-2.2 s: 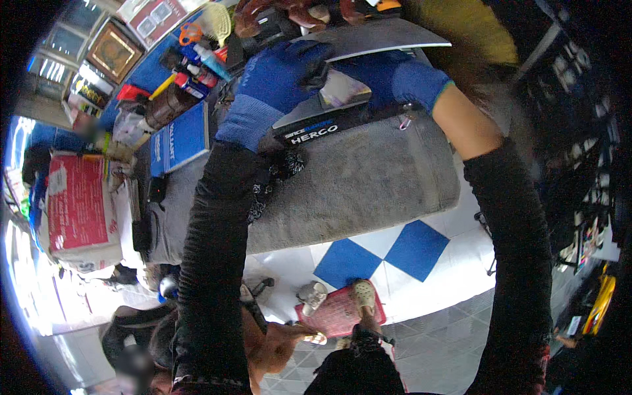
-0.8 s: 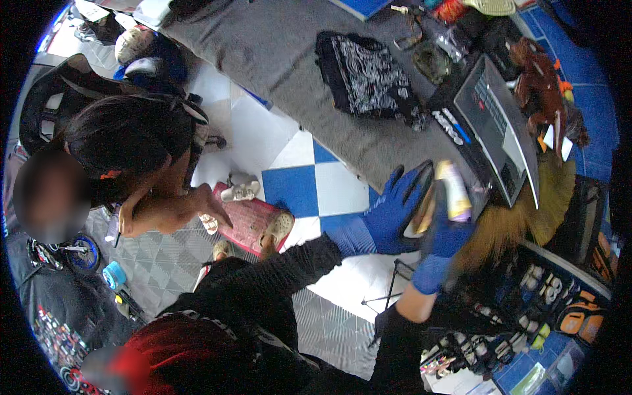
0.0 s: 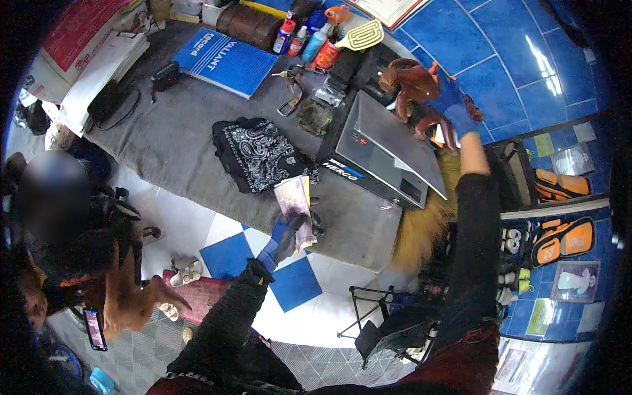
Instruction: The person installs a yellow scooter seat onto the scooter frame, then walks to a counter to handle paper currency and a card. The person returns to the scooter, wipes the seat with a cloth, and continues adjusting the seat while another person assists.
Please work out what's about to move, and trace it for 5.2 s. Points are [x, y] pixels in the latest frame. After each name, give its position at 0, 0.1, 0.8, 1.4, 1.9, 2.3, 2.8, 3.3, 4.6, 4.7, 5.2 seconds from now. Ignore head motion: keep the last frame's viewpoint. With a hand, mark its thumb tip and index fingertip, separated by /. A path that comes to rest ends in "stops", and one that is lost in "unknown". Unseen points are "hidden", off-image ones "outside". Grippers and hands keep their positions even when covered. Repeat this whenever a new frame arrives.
bunch of banknotes: [295, 209] [298, 210] [313, 205] [314, 201] [274, 289] [215, 368] outside outside outside stops
brown wooden animal figurine: [420, 94] [417, 93] [411, 105] [409, 123] [409, 139] stops
left hand: [304, 215]/[308, 210] [305, 216]/[310, 213] [315, 214]/[322, 215] [317, 210]/[324, 208] [280, 295]/[299, 286] [224, 377]/[228, 371] outside outside outside outside outside
right hand: [422, 97]/[432, 69] [422, 98]/[425, 69] [412, 117]/[428, 88] [415, 141]/[432, 104] [319, 258]/[330, 225] [218, 378]/[214, 358] outside outside outside outside outside

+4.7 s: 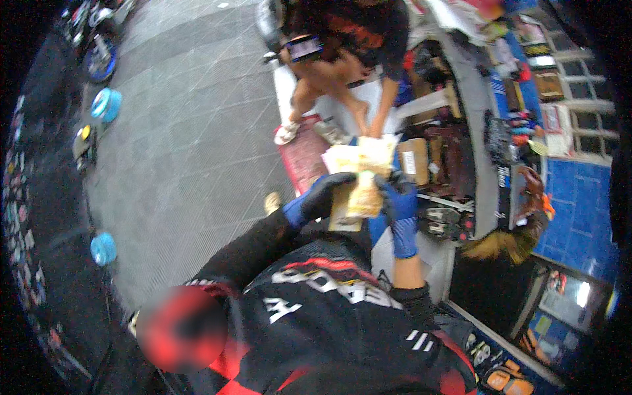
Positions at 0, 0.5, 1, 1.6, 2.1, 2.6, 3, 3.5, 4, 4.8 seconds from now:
bunch of banknotes: [355, 183] [355, 181] [355, 187] [350, 189] [349, 189] [346, 190] [347, 184] [363, 169] [348, 163] [308, 163]
left hand: [351, 176]/[364, 177] [351, 172]/[362, 173] [346, 175]/[350, 169] [338, 173]/[348, 171] [338, 177]/[346, 173] [339, 182]/[346, 175] [336, 180]/[340, 174] [344, 168]/[357, 162] [343, 158]/[345, 152] [316, 172]/[315, 160]
right hand: [376, 178]/[379, 177] [386, 181]/[389, 174] [378, 189]/[377, 187] [374, 192]/[373, 189] [375, 189]/[374, 188] [360, 195]/[360, 188] [373, 187]/[375, 180] [385, 171]/[385, 165] [395, 201]/[406, 180] [378, 151]/[374, 150]

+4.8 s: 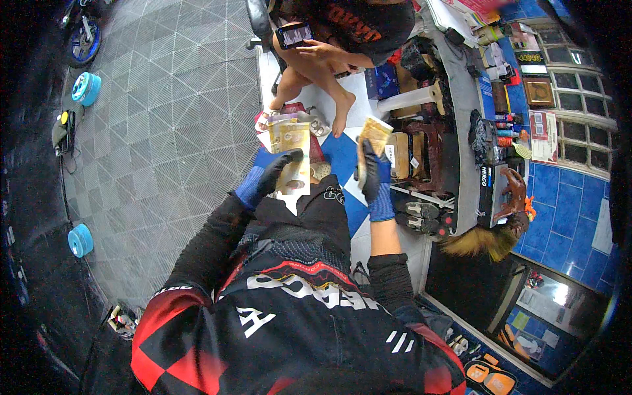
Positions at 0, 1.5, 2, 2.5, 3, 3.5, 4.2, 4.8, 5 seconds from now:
bunch of banknotes: [290, 153] [325, 170] [327, 169] [327, 163] [333, 163] [329, 165] [344, 145] [373, 130] [365, 143]
left hand: [299, 163]/[298, 150] [318, 161]/[317, 157] [316, 158]/[313, 156] [313, 149]/[323, 153] [318, 154]/[323, 149] [315, 157]/[318, 158] [317, 165]/[339, 150] [360, 161]/[364, 145] [352, 162]/[359, 147]
right hand: [364, 144]/[359, 143] [333, 164]/[335, 153] [335, 163]/[334, 154] [365, 156]/[364, 145] [355, 157]/[357, 147] [340, 157]/[343, 147] [344, 142]/[353, 124] [365, 155]/[369, 144] [364, 165]/[365, 155]

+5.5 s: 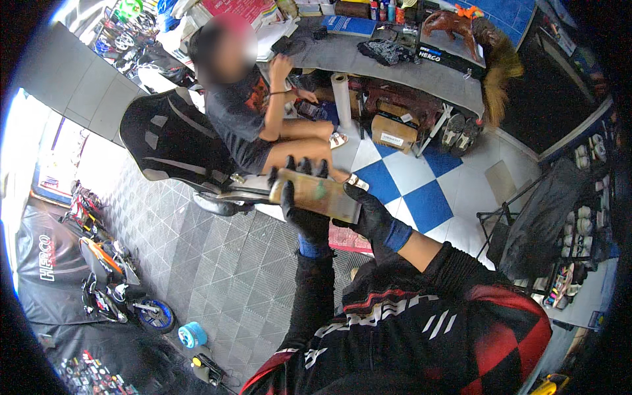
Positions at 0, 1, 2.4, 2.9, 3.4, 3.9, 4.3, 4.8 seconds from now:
bunch of banknotes: [316, 197] [341, 182] [377, 27] [383, 27] [395, 45] [410, 72] hidden hidden
left hand: [287, 189]/[285, 170] [309, 183]/[314, 176] [371, 168]/[373, 162] [343, 166]/[343, 163] [352, 173]/[364, 177] [383, 247]/[390, 257] [494, 365]/[495, 373] unknown
right hand: [350, 187]/[333, 187] [345, 199]/[334, 204] [386, 63]/[380, 53] [380, 77]/[378, 54] [428, 275]/[447, 278] [385, 362]/[389, 370] outside/[431, 392] outside

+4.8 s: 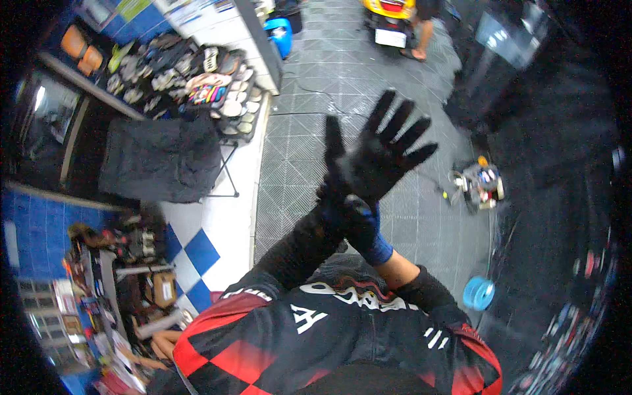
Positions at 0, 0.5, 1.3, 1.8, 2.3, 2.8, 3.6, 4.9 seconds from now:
left hand: [328, 115]/[391, 91] outside outside outside outside outside outside outside
right hand: [346, 198]/[337, 179] [337, 76]/[339, 64] [362, 31]/[361, 34] [397, 36]/[401, 42] [367, 18]/[371, 20] [340, 8]/[342, 12] [350, 13]/[354, 16] outside

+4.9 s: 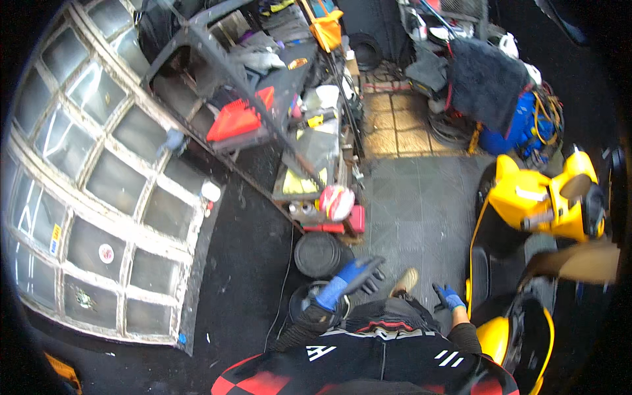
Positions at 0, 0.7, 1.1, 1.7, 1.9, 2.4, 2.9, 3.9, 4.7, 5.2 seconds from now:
gray microfiber cloth: hidden [215, 76] [215, 76] [285, 46] [389, 54] [398, 177] [434, 324] [470, 366] outside outside
left hand: [379, 260]/[385, 261] [367, 90]/[370, 91] [254, 81]/[237, 65] [299, 52]/[292, 55] [366, 53]/[361, 57] [388, 178]/[378, 194] [436, 319]/[421, 320] [444, 365]/[444, 358] outside outside/[467, 392]
right hand: [432, 289]/[444, 283] [429, 154]/[435, 159] [427, 140]/[429, 145] [376, 121]/[377, 127] [377, 138]/[374, 146] [388, 181]/[377, 203] [430, 330]/[429, 348] outside outside outside

